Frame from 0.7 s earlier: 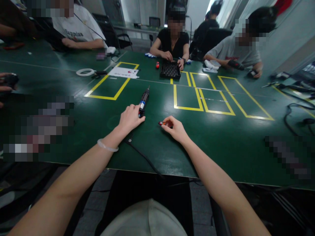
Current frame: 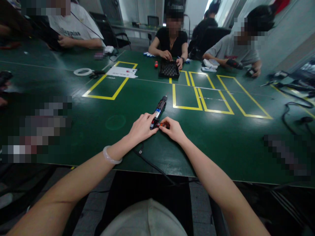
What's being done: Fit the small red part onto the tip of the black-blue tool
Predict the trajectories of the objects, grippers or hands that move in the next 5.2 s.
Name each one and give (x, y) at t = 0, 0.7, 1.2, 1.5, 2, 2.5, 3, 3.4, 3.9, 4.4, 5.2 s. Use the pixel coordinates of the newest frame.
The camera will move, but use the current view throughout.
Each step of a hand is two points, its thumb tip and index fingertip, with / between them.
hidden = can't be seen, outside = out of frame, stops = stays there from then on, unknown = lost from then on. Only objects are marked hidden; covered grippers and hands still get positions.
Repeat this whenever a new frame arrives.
black-blue corded electric screwdriver: (158, 112) (159, 112) (145, 104) (127, 94) (124, 93) (123, 94) (123, 94) (123, 94) (123, 94) (122, 92) (157, 111)
small red part: (160, 125) (157, 123) (143, 115) (135, 110) (124, 103) (130, 99) (159, 126) (160, 122) (159, 122) (160, 121) (162, 124)
left hand: (157, 128)/(157, 115) (158, 127)/(157, 115) (147, 116)/(144, 106) (130, 106)/(125, 98) (126, 105)/(121, 100) (131, 101)/(132, 100) (158, 125)/(164, 115) (158, 126)/(161, 121) (159, 125)/(159, 122) (125, 106)/(118, 97) (158, 127)/(156, 112)

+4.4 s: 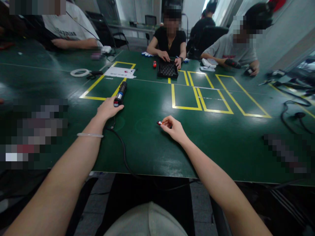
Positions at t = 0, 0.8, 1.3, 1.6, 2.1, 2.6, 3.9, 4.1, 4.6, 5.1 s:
black-blue corded electric screwdriver: (121, 93) (156, 113) (161, 114) (161, 113) (150, 107) (121, 95) (114, 96) stops
small red part: (159, 123) (161, 126) (161, 126) (158, 125) hidden hidden (150, 123) (159, 127) (159, 122) (159, 122)
left hand: (124, 107)/(117, 98) (158, 128)/(155, 113) (159, 131)/(161, 117) (160, 128)/(159, 116) (149, 122)/(148, 109) (121, 107)/(117, 97) (154, 118)/(158, 111) (161, 127)/(166, 117) (161, 125)/(161, 123) (159, 125)/(160, 123)
right hand: (160, 126)/(163, 124) (160, 128)/(163, 126) (160, 129)/(161, 128) (161, 126)/(159, 127) (163, 126)/(161, 124) (163, 127)/(160, 125) (159, 130)/(158, 123) (157, 131)/(157, 128) (160, 123)/(161, 124) (160, 126)/(161, 123)

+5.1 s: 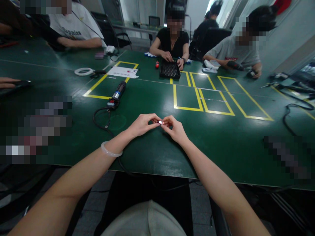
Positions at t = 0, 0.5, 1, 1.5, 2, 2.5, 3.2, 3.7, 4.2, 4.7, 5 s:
black-blue corded electric screwdriver: (117, 95) (118, 94) (133, 101) (156, 112) (158, 113) (158, 112) (129, 97) (120, 92) (121, 90) (118, 95) (118, 95)
small red part: (160, 122) (160, 122) (159, 123) (161, 125) (160, 125) (158, 124) (134, 112) (119, 104) (121, 98) (161, 125) (161, 124)
left hand: (161, 125)/(162, 123) (119, 107)/(113, 96) (136, 115)/(131, 103) (154, 128)/(154, 113) (156, 129)/(156, 116) (158, 127)/(157, 116) (131, 108)/(126, 99) (121, 107)/(117, 100) (121, 99)/(120, 97) (162, 125)/(162, 123) (161, 123)/(162, 121)

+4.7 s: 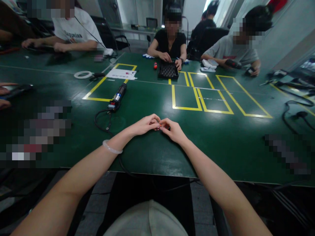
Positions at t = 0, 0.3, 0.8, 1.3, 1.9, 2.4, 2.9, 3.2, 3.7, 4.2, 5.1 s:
black-blue corded electric screwdriver: (118, 97) (118, 97) (118, 97) (118, 97) (120, 96) (151, 108) (162, 115) (163, 114) (150, 107) (123, 96) (121, 97)
small red part: (159, 126) (160, 125) (162, 124) (160, 122) (160, 123) (160, 123) (162, 126) (160, 125) hidden hidden (153, 122)
left hand: (161, 126)/(161, 124) (160, 124)/(161, 121) (161, 126)/(161, 123) (153, 114)/(153, 112) (124, 110)/(119, 100) (150, 123)/(150, 110) (158, 131)/(161, 116) (161, 129)/(161, 116) (149, 120)/(147, 109) (124, 107)/(119, 98) (156, 117)/(160, 114)
right hand: (160, 129)/(159, 126) (159, 128)/(159, 126) (163, 121)/(163, 127) (161, 124)/(163, 122) (161, 125)/(163, 123) (161, 125)/(163, 123) (162, 129)/(163, 127) (162, 126)/(162, 128) (163, 125)/(162, 126) (164, 125)/(163, 127) (162, 127)/(160, 124)

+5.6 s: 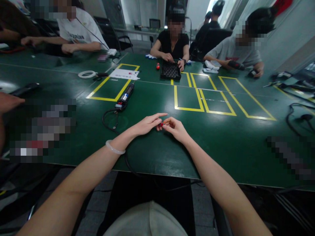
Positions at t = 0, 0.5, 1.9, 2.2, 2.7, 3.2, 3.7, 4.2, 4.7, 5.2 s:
black-blue corded electric screwdriver: (125, 96) (125, 96) (138, 101) (158, 110) (165, 113) (165, 113) (151, 106) (124, 95) (124, 94) (122, 97)
small red part: (161, 124) (164, 122) (162, 123) (164, 123) (163, 124) (161, 124) (146, 117) (134, 110) (122, 104) (157, 121)
left hand: (162, 121)/(168, 115) (163, 124)/(165, 122) (139, 115)/(135, 105) (156, 125)/(155, 113) (160, 130)/(161, 116) (162, 126)/(160, 115) (149, 117)/(145, 106) (126, 106)/(120, 99) (124, 106)/(121, 103) (157, 122)/(161, 112)
right hand: (162, 126)/(164, 125) (165, 120)/(165, 127) (164, 125)/(165, 122) (165, 124)/(167, 122) (164, 127)/(164, 127) (164, 126)/(161, 126) (167, 124)/(164, 124) (167, 125)/(164, 126) (166, 126)/(164, 126) (162, 130)/(160, 122)

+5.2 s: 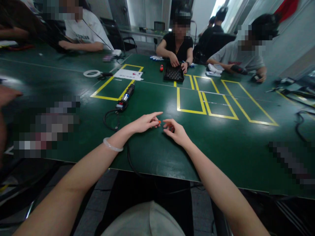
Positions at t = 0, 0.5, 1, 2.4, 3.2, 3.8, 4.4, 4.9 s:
black-blue corded electric screwdriver: (126, 97) (126, 97) (126, 97) (154, 108) (166, 115) (163, 111) (130, 95) (130, 95)
small red part: (159, 122) (164, 126) (164, 123) (164, 124) (163, 125) hidden hidden (127, 103)
left hand: (160, 122)/(164, 114) (163, 131)/(169, 118) (165, 125)/(164, 124) (154, 122)/(151, 110) (163, 131)/(164, 116) (159, 125)/(158, 113) (131, 106)/(126, 98) (129, 105)/(126, 102)

